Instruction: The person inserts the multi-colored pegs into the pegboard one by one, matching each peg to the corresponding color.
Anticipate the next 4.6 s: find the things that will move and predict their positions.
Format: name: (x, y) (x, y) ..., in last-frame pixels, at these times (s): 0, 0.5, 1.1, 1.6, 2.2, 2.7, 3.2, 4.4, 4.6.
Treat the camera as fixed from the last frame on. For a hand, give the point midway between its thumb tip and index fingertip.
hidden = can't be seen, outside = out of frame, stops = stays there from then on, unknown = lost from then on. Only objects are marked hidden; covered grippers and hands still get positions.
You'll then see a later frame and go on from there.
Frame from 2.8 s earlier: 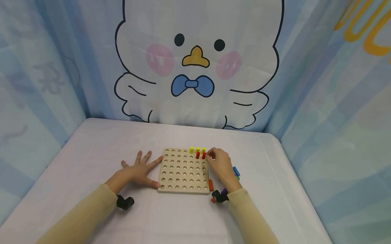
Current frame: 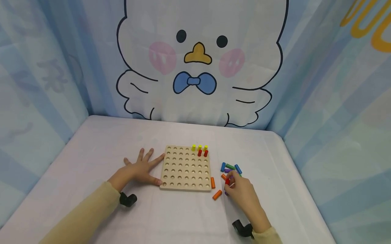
red peg: (229, 181) (220, 171) (209, 158) (204, 153) (197, 150) (196, 152) stops
right hand: (227, 181) (221, 169) (212, 157) (209, 150) (202, 147) (198, 147) (196, 148) (196, 153) (199, 157)

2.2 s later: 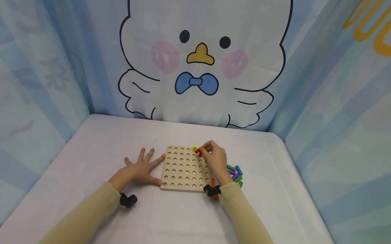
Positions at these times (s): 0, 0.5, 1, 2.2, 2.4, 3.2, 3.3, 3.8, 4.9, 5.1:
orange peg: (213, 182) (213, 182) (213, 182) (213, 182) (213, 182) (213, 185) (214, 187) (215, 192) (219, 196) (213, 192)
orange peg: (216, 197) (216, 197) (216, 197) (216, 197) (216, 197) (216, 197) (216, 196) (221, 193) (218, 178) (220, 173)
right hand: (203, 148) (200, 148) (197, 149) (197, 153) (200, 158) (213, 186) (214, 187) (216, 192) (219, 179) (220, 171)

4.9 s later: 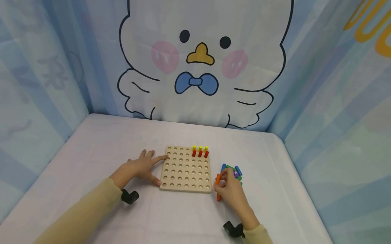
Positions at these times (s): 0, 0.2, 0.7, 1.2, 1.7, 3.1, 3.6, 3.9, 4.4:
orange peg: (218, 179) (220, 173) (217, 168) (214, 165) (212, 160) (207, 159) stops
right hand: (218, 179) (219, 171) (216, 166) (212, 164) (212, 158) (210, 156) (209, 156) (209, 156) (209, 160)

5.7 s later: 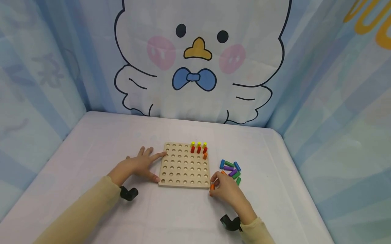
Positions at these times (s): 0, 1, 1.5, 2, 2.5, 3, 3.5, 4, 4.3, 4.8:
orange peg: (212, 189) (213, 186) (213, 180) (207, 175) (202, 165) (201, 158) (200, 155) stops
right hand: (211, 188) (212, 186) (210, 179) (207, 171) (205, 163) (205, 155) (203, 151) (203, 152) stops

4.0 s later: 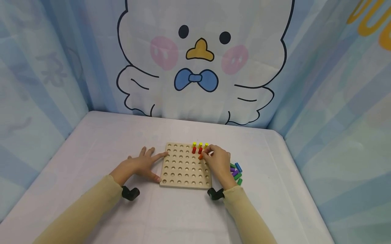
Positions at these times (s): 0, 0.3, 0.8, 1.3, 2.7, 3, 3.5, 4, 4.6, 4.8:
orange peg: hidden hidden hidden hidden (224, 175) (222, 174) (218, 169) (213, 171) (214, 165) (217, 164)
right hand: (205, 153) (204, 154) (205, 155) (213, 160) (222, 174) (221, 173) (218, 168) (214, 170) (214, 166) (213, 165)

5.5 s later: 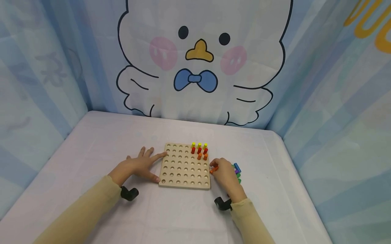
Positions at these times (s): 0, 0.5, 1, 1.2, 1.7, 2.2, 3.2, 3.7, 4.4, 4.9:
orange peg: (214, 169) (212, 165) (207, 157) (203, 158) (196, 154) (194, 155) stops
right hand: (213, 170) (212, 165) (207, 157) (205, 155) (200, 152) (197, 152) (195, 154) (196, 155) (192, 160) (212, 157)

